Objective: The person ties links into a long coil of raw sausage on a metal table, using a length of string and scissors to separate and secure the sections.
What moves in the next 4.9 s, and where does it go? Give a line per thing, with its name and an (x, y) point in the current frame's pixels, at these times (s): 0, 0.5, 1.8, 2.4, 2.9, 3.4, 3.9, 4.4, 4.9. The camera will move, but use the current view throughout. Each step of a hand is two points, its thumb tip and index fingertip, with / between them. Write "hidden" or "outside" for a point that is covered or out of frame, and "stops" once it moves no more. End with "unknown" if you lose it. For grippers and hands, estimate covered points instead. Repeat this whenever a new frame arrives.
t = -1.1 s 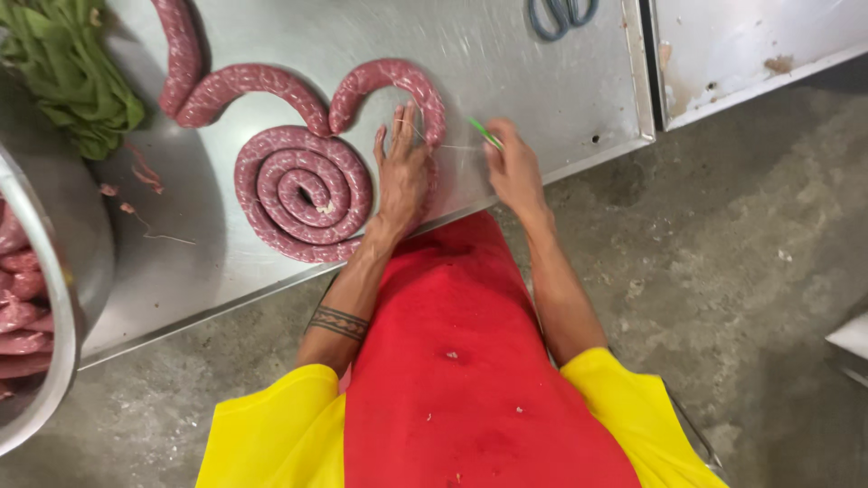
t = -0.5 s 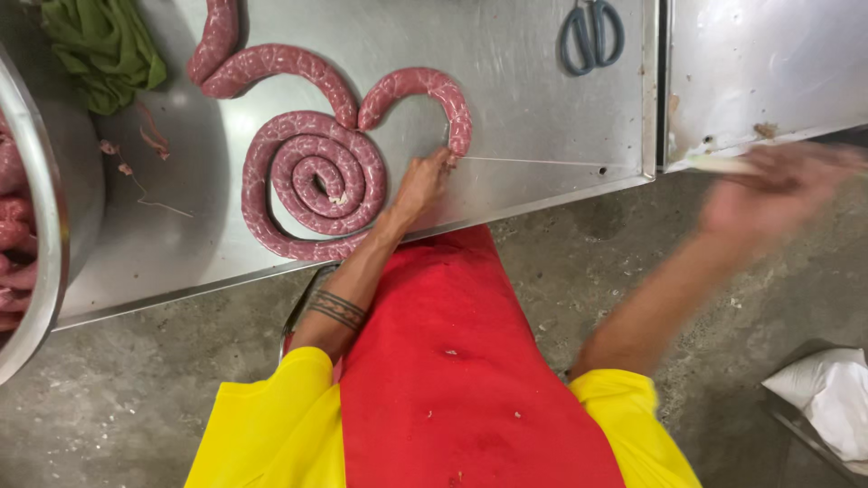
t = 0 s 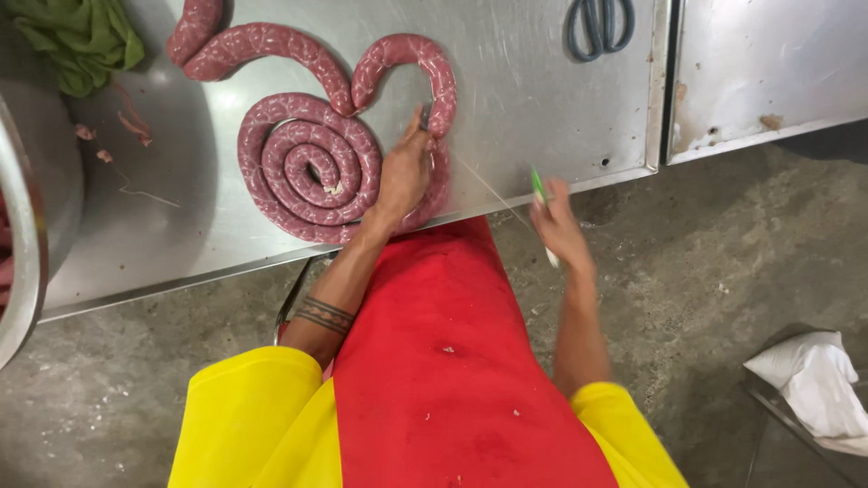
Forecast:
long coiled raw sausage: (317, 169) (325, 178) (330, 168) (379, 140) (428, 78) (431, 73) (433, 86) (409, 94) (392, 121)
green-tipped needle wound with white string: (545, 217) (681, 187) (860, 185) (505, 129) (324, 218) outside (299, 196) (432, 160) (347, 76)
left hand: (428, 149)/(433, 148) (471, 157)/(474, 155) (431, 208)/(433, 208) (335, 152)/(345, 176) (322, 179)/(356, 182) (355, 182)/(369, 190) (319, 186)/(318, 175) (315, 191)/(318, 181) (310, 202)/(308, 191)
right hand: (531, 195)/(539, 178) (712, 199)/(704, 182) (825, 164)/(826, 146) (472, 143)/(503, 108) (309, 218)/(303, 217) outside (294, 196)/(274, 183) (410, 150)/(405, 139) (339, 89)/(327, 72)

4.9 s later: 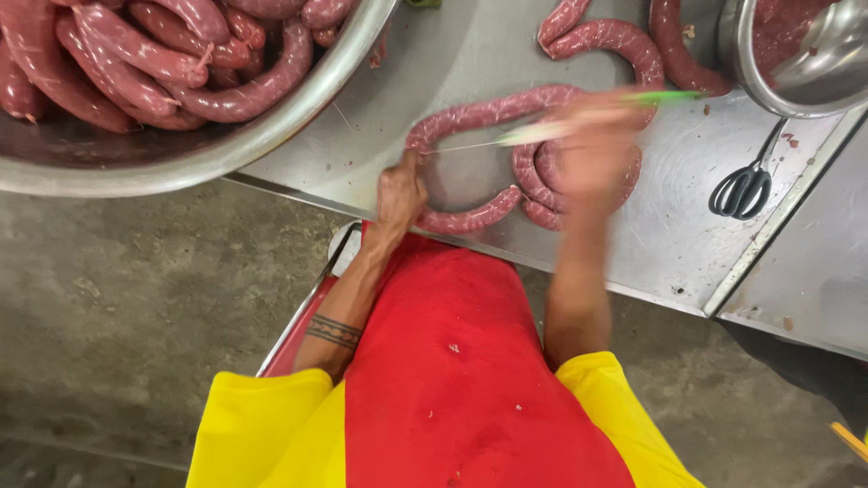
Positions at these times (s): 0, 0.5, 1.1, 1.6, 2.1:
long coiled raw sausage: (545, 157) (565, 161) (545, 163) stops
green-tipped needle wound with white string: (594, 117) (517, 180) (626, 165) (429, 145) (670, 222)
left hand: (417, 167)/(421, 157) (403, 152)/(411, 153) (410, 165)/(413, 166) (399, 171)/(404, 163) (465, 188)/(471, 190)
right hand: (577, 119)/(580, 101) (504, 176)/(507, 158) (637, 157)/(619, 161) (421, 165)/(409, 139) (689, 190)/(687, 185)

